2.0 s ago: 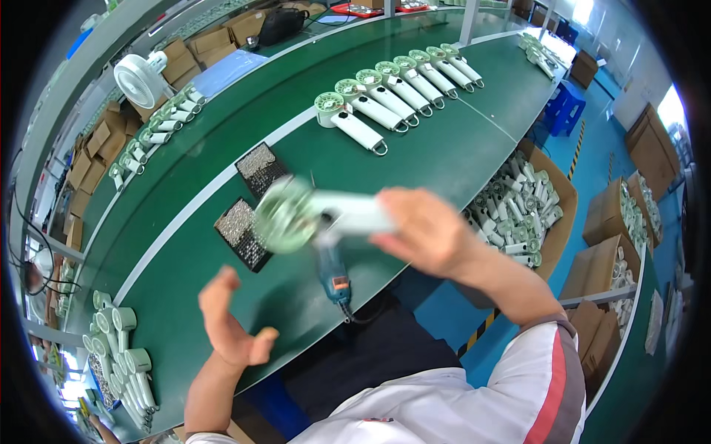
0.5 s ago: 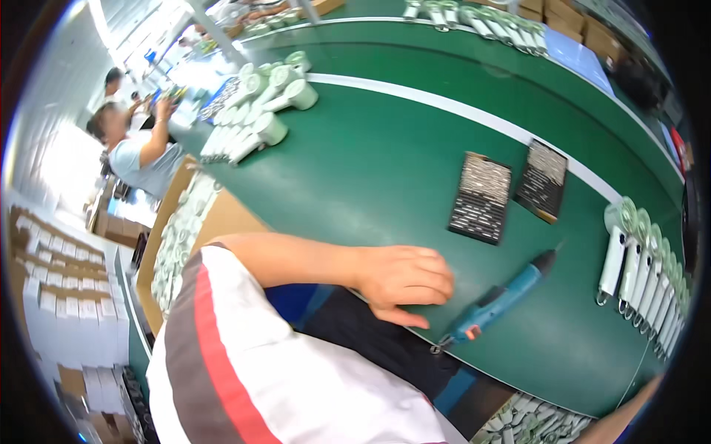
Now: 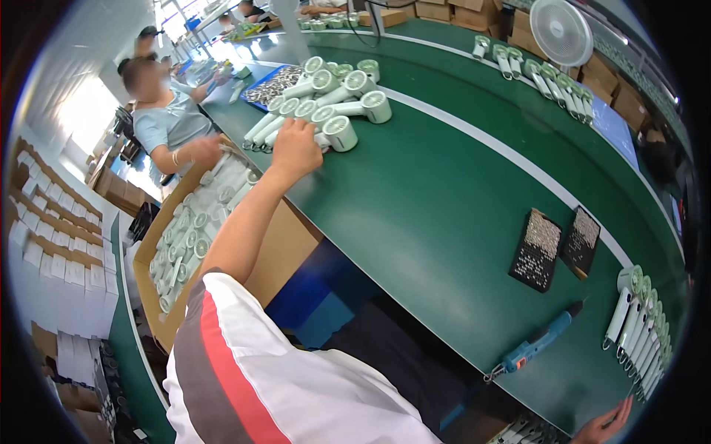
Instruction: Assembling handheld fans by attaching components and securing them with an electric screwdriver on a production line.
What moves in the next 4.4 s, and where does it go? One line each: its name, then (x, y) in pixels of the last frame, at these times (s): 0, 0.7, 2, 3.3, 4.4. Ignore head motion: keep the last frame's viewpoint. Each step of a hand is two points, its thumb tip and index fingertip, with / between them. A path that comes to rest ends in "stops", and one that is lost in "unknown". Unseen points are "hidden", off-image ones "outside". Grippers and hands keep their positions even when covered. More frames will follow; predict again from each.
white and mint handheld fan: (331, 137) (382, 135) (477, 212) (498, 212) (521, 214)
teal electric screwdriver: (541, 339) (541, 339) (541, 339) (586, 346) (613, 244)
left hand: (316, 145)/(315, 128) (366, 153)/(359, 144) (511, 259)/(502, 260) (505, 237)/(493, 242) (513, 253)/(498, 256)
right hand: (620, 405)/(624, 393) (463, 339)/(471, 325) (493, 281)/(483, 274) (583, 324)/(604, 299) (627, 219)/(616, 215)

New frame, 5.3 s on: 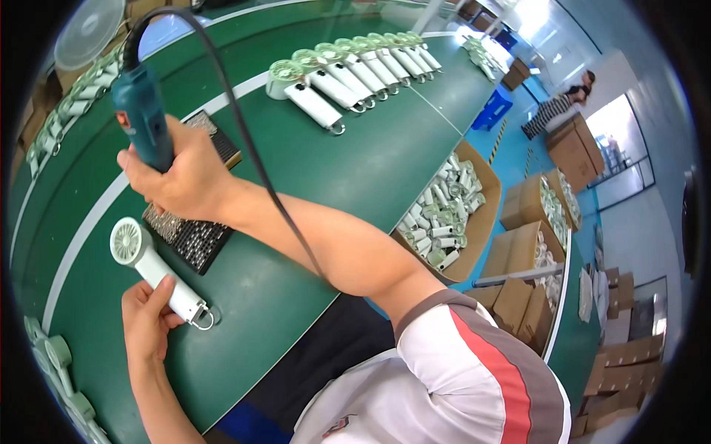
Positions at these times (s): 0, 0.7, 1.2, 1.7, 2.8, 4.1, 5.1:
white and mint handheld fan: (156, 270) (164, 261) (165, 260) (166, 261) (166, 261) (154, 249) (169, 307)
teal electric screwdriver: (147, 124) (178, 131) (182, 132) (174, 257) (154, 296) (321, 238) (335, 210)
left hand: (167, 275)/(174, 284) (182, 265)/(189, 275) (182, 264)/(189, 274) (184, 262)/(192, 275) (183, 263)/(192, 275) (178, 263)/(169, 268) (197, 336)/(177, 336)
right hand: (125, 159)/(140, 152) (159, 121)/(163, 124) (167, 111)/(168, 111) (185, 166)/(120, 203) (145, 264)/(114, 267) (301, 234)/(280, 199) (344, 146)/(296, 147)

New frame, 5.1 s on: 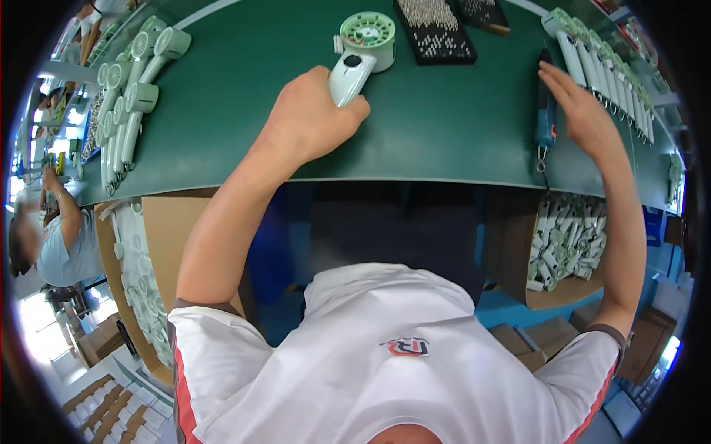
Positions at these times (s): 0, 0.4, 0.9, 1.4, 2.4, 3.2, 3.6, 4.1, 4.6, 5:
white and mint handheld fan: (355, 67) (385, 111) (374, 128) (373, 118) (432, 123) (444, 120) (443, 114) (461, 129) (451, 101) (448, 90)
left hand: (360, 104)/(330, 96) (406, 141)/(381, 128) (347, 67)/(337, 69) (361, 64)/(388, 30) (413, 85)/(425, 45) (414, 99)/(416, 60) (407, 106)/(409, 74) (422, 115)/(428, 82) (419, 97)/(426, 49) (410, 112)/(400, 22)
right hand: (574, 106)/(545, 71) (481, 60)/(441, 19) (442, 86)/(412, 54) (446, 92)/(420, 56) (422, 70)/(437, 51) (433, 60)/(462, 51) (438, 77)/(461, 67) (436, 103)/(462, 67) (442, 96)/(462, 34) (449, 109)/(457, 10)

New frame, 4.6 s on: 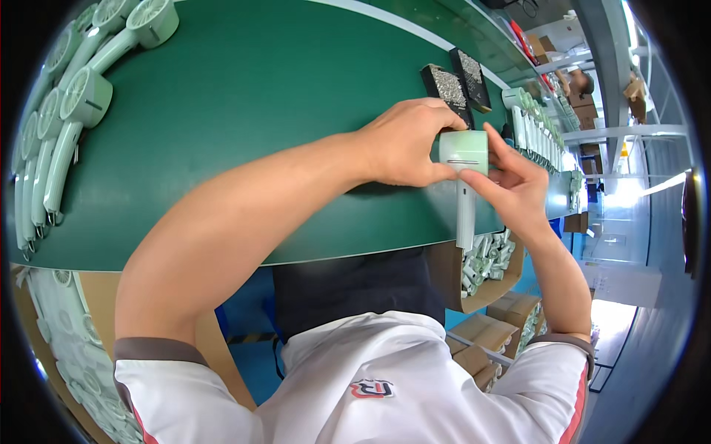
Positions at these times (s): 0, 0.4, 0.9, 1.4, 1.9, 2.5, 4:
white and mint handheld fan: (465, 178) (491, 182) (496, 186) (440, 194) (433, 191) (433, 190) (400, 174)
left hand: (448, 174)/(458, 133) (469, 197)/(498, 136) (476, 201)/(508, 134) (416, 179)/(440, 128) (424, 172)/(438, 127) (412, 182)/(431, 117) (401, 170)/(424, 128)
right hand: (466, 176)/(483, 124) (492, 197)/(517, 129) (495, 213)/(528, 145) (432, 177)/(449, 125) (424, 173)/(442, 127) (442, 177)/(452, 149) (497, 161)/(488, 143)

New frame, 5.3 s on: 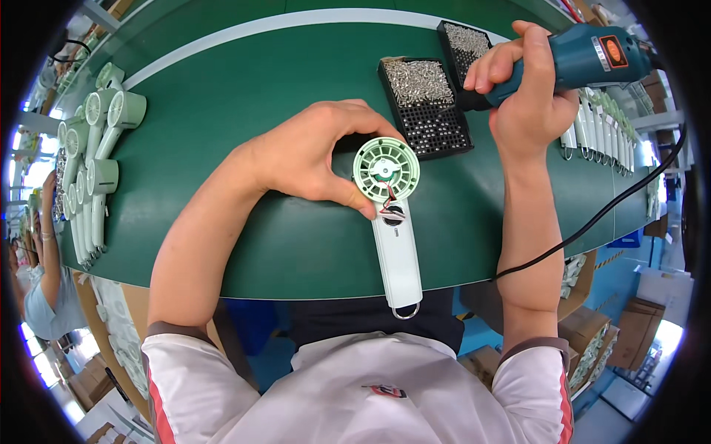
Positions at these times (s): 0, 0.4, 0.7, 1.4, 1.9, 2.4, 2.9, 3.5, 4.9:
white and mint handheld fan: (392, 218) (392, 219) (392, 219) (393, 219) (395, 219) (395, 218) (397, 216) (412, 215) (397, 222)
teal electric screwdriver: (555, 67) (557, 67) (553, 64) (542, 54) (566, 63) (529, 145) (497, 130) (452, 100) (559, 71)
left hand: (369, 213)/(400, 147) (369, 216)/(400, 147) (368, 216)/(402, 147) (368, 216)/(403, 148) (370, 214)/(404, 147) (369, 212)/(402, 145) (373, 211)/(405, 149) (390, 206)/(405, 151) (370, 218)/(405, 148)
right hand: (536, 35)/(512, 24) (538, 34)/(515, 26) (530, 34)/(510, 26) (514, 26)/(496, 21) (546, 26)/(517, 17) (620, 56)/outside (511, 71)/(394, 23) (415, 82)/(404, 91) (537, 36)/(510, 28)

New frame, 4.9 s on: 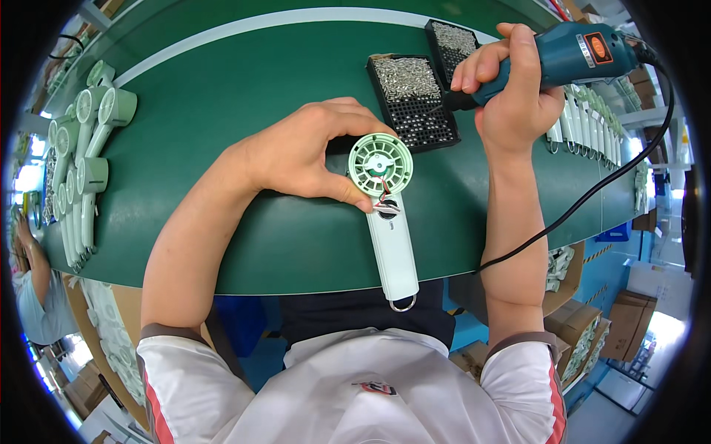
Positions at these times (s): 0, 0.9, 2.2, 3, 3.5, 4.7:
teal electric screwdriver: (544, 64) (532, 54) (525, 74) (563, 83) (516, 46) (489, 38)
right hand: (524, 33)/(498, 26) (501, 28)/(483, 24) (495, 35)/(436, 12) (608, 57)/outside (472, 4)/(456, 10) (438, 19)/(420, 14)

